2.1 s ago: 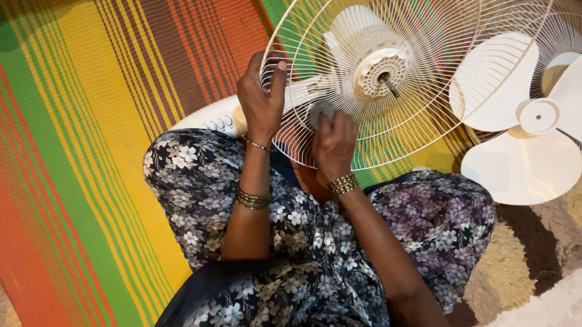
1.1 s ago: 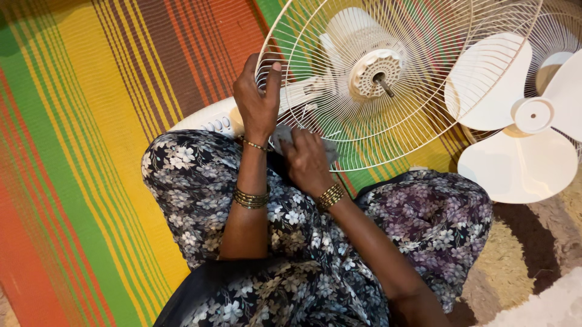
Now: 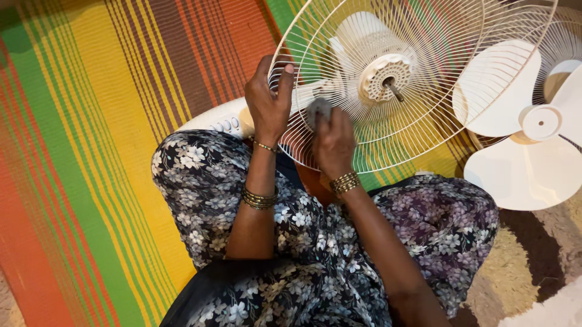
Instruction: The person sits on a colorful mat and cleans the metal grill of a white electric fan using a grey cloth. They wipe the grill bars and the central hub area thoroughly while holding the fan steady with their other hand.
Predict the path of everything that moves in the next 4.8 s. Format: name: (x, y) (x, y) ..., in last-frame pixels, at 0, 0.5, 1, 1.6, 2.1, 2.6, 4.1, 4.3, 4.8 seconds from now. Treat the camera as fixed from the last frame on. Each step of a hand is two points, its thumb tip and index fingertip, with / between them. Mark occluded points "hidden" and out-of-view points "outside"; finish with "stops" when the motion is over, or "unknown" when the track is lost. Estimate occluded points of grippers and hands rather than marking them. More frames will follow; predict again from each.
grey cloth: (318, 111) (301, 122) (288, 139) (301, 126) (335, 109) (327, 112) (295, 136) (299, 130) (366, 104)
right hand: (326, 119)/(323, 108) (302, 135)/(301, 124) (293, 155)/(288, 140) (295, 141)/(299, 132) (338, 108)/(341, 110) (328, 115)/(330, 117) (295, 147)/(293, 142) (299, 141)/(302, 138) (364, 108)/(365, 112)

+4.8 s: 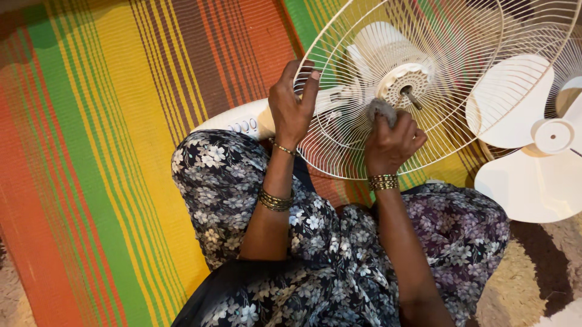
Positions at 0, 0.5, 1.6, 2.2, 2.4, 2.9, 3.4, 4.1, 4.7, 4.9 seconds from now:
grey cloth: (381, 112) (361, 116) (314, 145) (314, 146) (311, 146) (312, 144) (320, 154) (393, 153) (372, 105) (369, 86)
left hand: (316, 71)/(311, 65) (316, 69)/(312, 65) (316, 68)/(312, 64) (315, 71)/(311, 66) (314, 69)/(311, 66) (309, 68)/(305, 66) (295, 77)/(291, 84) (290, 94)/(290, 90) (304, 85)/(311, 84) (310, 85)/(313, 85)
right hand: (380, 115)/(380, 119) (361, 122)/(361, 121) (312, 159)/(313, 154) (311, 160)/(313, 156) (309, 161)/(311, 154) (312, 159)/(312, 153) (318, 168)/(319, 159) (396, 158)/(397, 154) (371, 121)/(372, 112) (369, 99)/(369, 97)

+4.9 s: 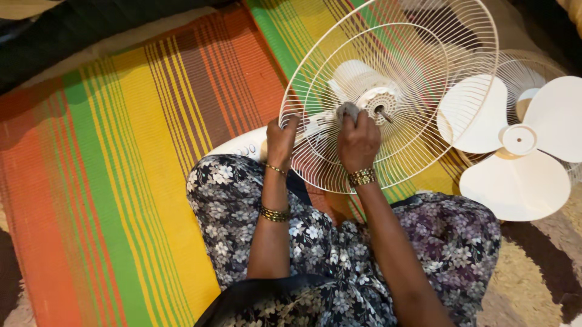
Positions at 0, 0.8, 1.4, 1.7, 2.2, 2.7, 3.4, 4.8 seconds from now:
grey cloth: (347, 113) (310, 145) (303, 143) (312, 140) (301, 146) (298, 151) (308, 143) (329, 134)
right hand: (349, 123)/(349, 121) (309, 162)/(310, 153) (304, 151)/(305, 146) (312, 144)/(313, 143) (303, 151)/(306, 150) (299, 164)/(298, 158) (311, 149)/(313, 146) (329, 142)/(329, 137)

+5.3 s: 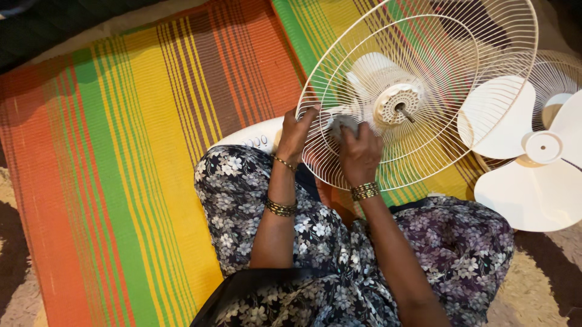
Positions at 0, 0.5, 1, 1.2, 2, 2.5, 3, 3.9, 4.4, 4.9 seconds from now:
grey cloth: (343, 126) (338, 127) (327, 131) (336, 128) (322, 134) (317, 136) (307, 141) (319, 136) (320, 129) (317, 129)
left hand: (317, 108)/(317, 104) (316, 107)/(319, 105) (316, 107)/(316, 104) (315, 107)/(316, 104) (316, 106)/(312, 104) (316, 106)/(317, 106) (307, 100)/(320, 100) (292, 92)/(320, 95) (293, 92)/(320, 96) (297, 93)/(323, 98)
right hand: (344, 131)/(345, 129) (339, 135)/(339, 130) (331, 140)/(331, 131) (338, 137)/(337, 131) (321, 143)/(323, 138) (318, 146)/(317, 138) (312, 156)/(308, 142) (317, 147)/(319, 137) (322, 144)/(320, 132) (319, 138)/(317, 131)

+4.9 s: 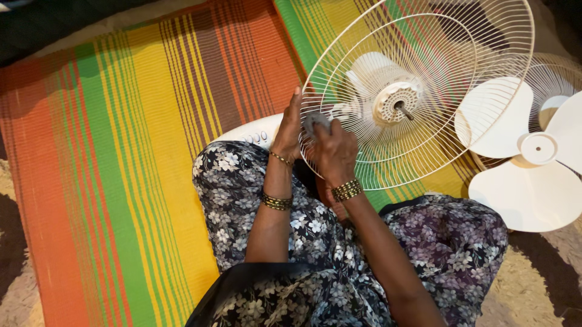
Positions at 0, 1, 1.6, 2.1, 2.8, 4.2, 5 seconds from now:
grey cloth: (316, 125) (315, 127) (311, 125) (342, 119) (362, 113) (305, 135) (321, 129)
right hand: (318, 135)/(316, 127) (316, 143)/(314, 130) (313, 140)/(313, 128) (342, 128)/(344, 120) (362, 121)/(364, 113) (311, 154)/(306, 143) (326, 139)/(325, 132)

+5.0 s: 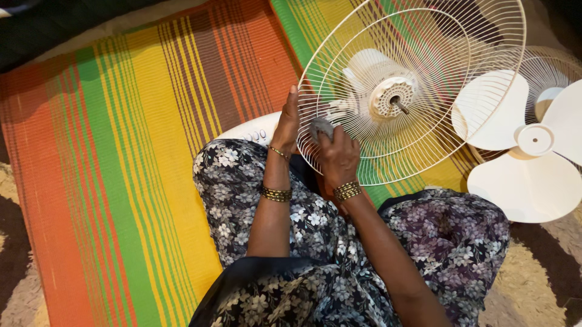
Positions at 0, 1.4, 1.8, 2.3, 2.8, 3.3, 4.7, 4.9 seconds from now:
grey cloth: (321, 129) (366, 116) (357, 118) (334, 125) (323, 131) (318, 134) (310, 160) (310, 162)
right hand: (325, 139)/(325, 132) (360, 129)/(364, 118) (355, 131)/(355, 123) (337, 132)/(337, 127) (328, 141)/(324, 134) (320, 142)/(321, 141) (316, 174)/(311, 162) (317, 174)/(312, 163)

